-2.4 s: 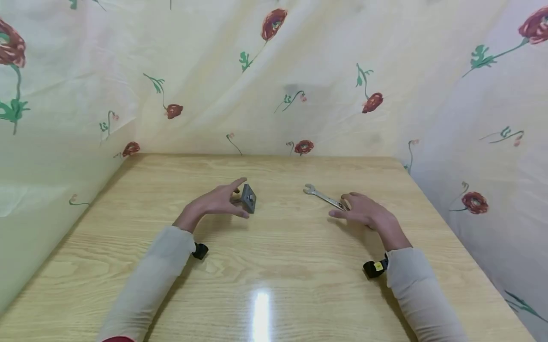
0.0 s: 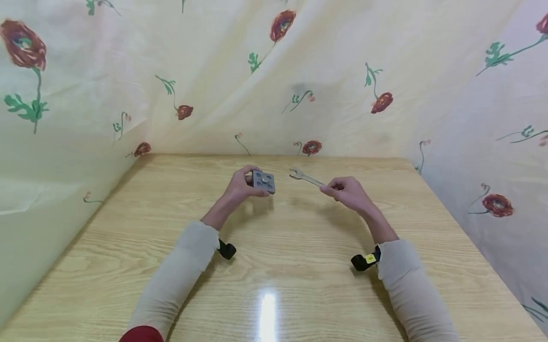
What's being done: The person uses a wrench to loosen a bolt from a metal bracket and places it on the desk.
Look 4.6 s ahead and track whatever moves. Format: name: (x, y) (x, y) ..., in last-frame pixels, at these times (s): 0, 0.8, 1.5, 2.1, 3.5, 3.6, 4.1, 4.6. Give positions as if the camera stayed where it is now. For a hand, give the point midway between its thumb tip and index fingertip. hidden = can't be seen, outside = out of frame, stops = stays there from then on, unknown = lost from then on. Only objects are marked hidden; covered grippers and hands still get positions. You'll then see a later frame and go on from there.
gray metal bracket: (261, 181) (270, 182) (275, 210) (277, 245) (279, 193) (281, 198) (286, 243) (282, 231)
silver combination wrench: (329, 189) (313, 196) (321, 203) (317, 215) (328, 197) (329, 198) (324, 214) (327, 208)
silver hex bolt: (265, 181) (275, 179) (280, 209) (280, 246) (284, 191) (286, 197) (290, 244) (286, 232)
left hand: (274, 182) (283, 182) (288, 214) (287, 248) (293, 195) (294, 201) (299, 246) (294, 235)
right hand: (332, 191) (313, 197) (313, 210) (318, 229) (319, 200) (321, 203) (324, 228) (324, 219)

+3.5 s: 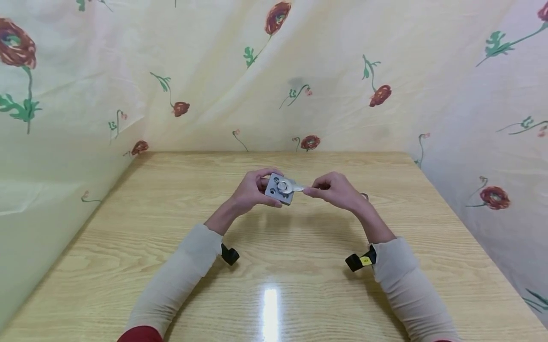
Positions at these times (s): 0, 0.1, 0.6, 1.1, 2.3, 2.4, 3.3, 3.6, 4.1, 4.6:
gray metal bracket: (277, 189) (279, 194) (285, 238) (280, 226) (274, 177) (275, 177) (289, 214) (292, 241) (285, 234) (276, 216)
silver combination wrench: (326, 192) (327, 193) (322, 208) (326, 203) (319, 188) (317, 191) (333, 199) (328, 210) (332, 201) (357, 186)
silver hex bolt: (283, 187) (284, 192) (288, 239) (285, 227) (279, 174) (279, 174) (293, 214) (295, 242) (288, 234) (279, 216)
left hand: (291, 190) (293, 197) (298, 241) (292, 230) (288, 177) (289, 178) (302, 219) (304, 243) (297, 237) (288, 220)
right hand: (318, 195) (319, 198) (322, 223) (322, 214) (315, 188) (312, 190) (324, 209) (324, 222) (328, 211) (349, 185)

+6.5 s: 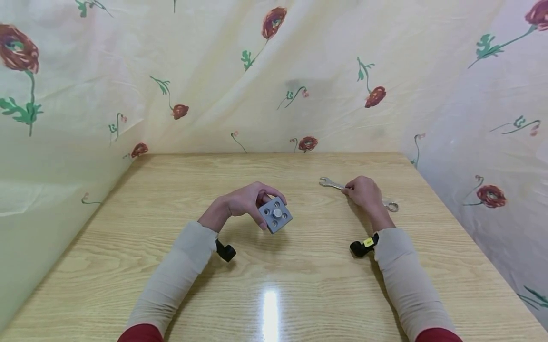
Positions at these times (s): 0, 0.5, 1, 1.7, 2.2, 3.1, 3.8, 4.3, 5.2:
gray metal bracket: (274, 214) (272, 211) (270, 202) (269, 189) stops
silver hex bolt: (277, 213) (274, 210) (274, 202) (276, 188) stops
left hand: (285, 217) (282, 214) (282, 205) (283, 192) stops
right hand: (352, 189) (356, 195) (358, 191) (285, 188) (285, 189) stops

